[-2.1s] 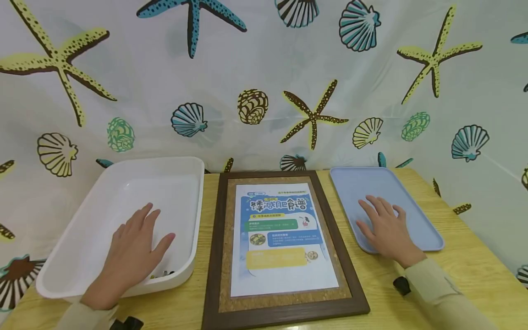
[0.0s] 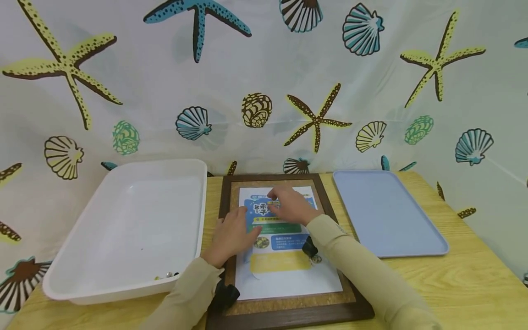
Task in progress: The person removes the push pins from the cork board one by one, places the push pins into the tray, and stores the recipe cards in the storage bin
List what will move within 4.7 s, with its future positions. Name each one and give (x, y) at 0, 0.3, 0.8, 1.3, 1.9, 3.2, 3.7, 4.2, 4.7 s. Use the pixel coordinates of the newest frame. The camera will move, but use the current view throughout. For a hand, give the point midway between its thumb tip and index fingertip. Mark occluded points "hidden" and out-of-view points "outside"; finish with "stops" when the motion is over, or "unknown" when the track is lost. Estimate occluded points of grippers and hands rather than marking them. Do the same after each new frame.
small push pin: (254, 197) (254, 197) (254, 197) (252, 197) (253, 197) (275, 198) (318, 198) (358, 197) (366, 197)
right hand: (255, 198) (251, 197) (243, 197) (242, 196) (241, 196) (262, 196) (301, 195) (336, 196) (343, 194)

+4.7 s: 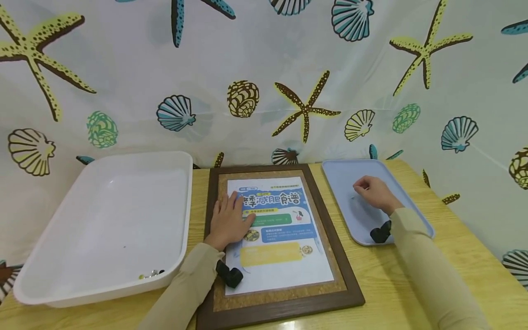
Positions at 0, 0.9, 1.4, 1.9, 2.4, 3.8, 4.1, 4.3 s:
colorful printed recipe card: (273, 230) (273, 230) (273, 230) (274, 226) (274, 219) (209, 205) (183, 206) (167, 206)
small push pin: (355, 188) hidden hidden hidden hidden hidden hidden (351, 200)
left hand: (237, 201) (228, 200) (219, 197) (225, 198) (226, 187) (156, 181) (131, 184) (115, 184)
right hand: (332, 185) (288, 200) (285, 203) (286, 203) (290, 192) (241, 189) (219, 188) (206, 190)

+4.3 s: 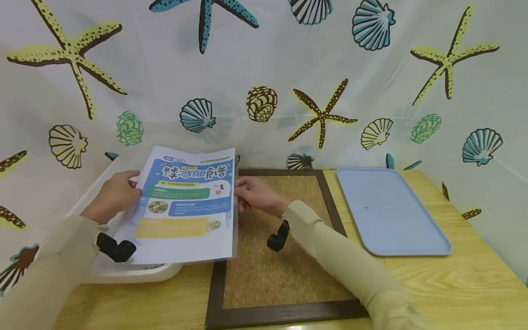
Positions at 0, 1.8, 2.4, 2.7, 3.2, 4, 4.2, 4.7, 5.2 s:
colorful printed recipe card: (186, 204) (141, 202) (153, 213) stops
left hand: (139, 181) (93, 178) (87, 180) (87, 184) (99, 181) (134, 176) (146, 174) (169, 176) unknown
right hand: (222, 190) (186, 187) (188, 181) (190, 180) (197, 182) (224, 179) (229, 180) (245, 180) unknown

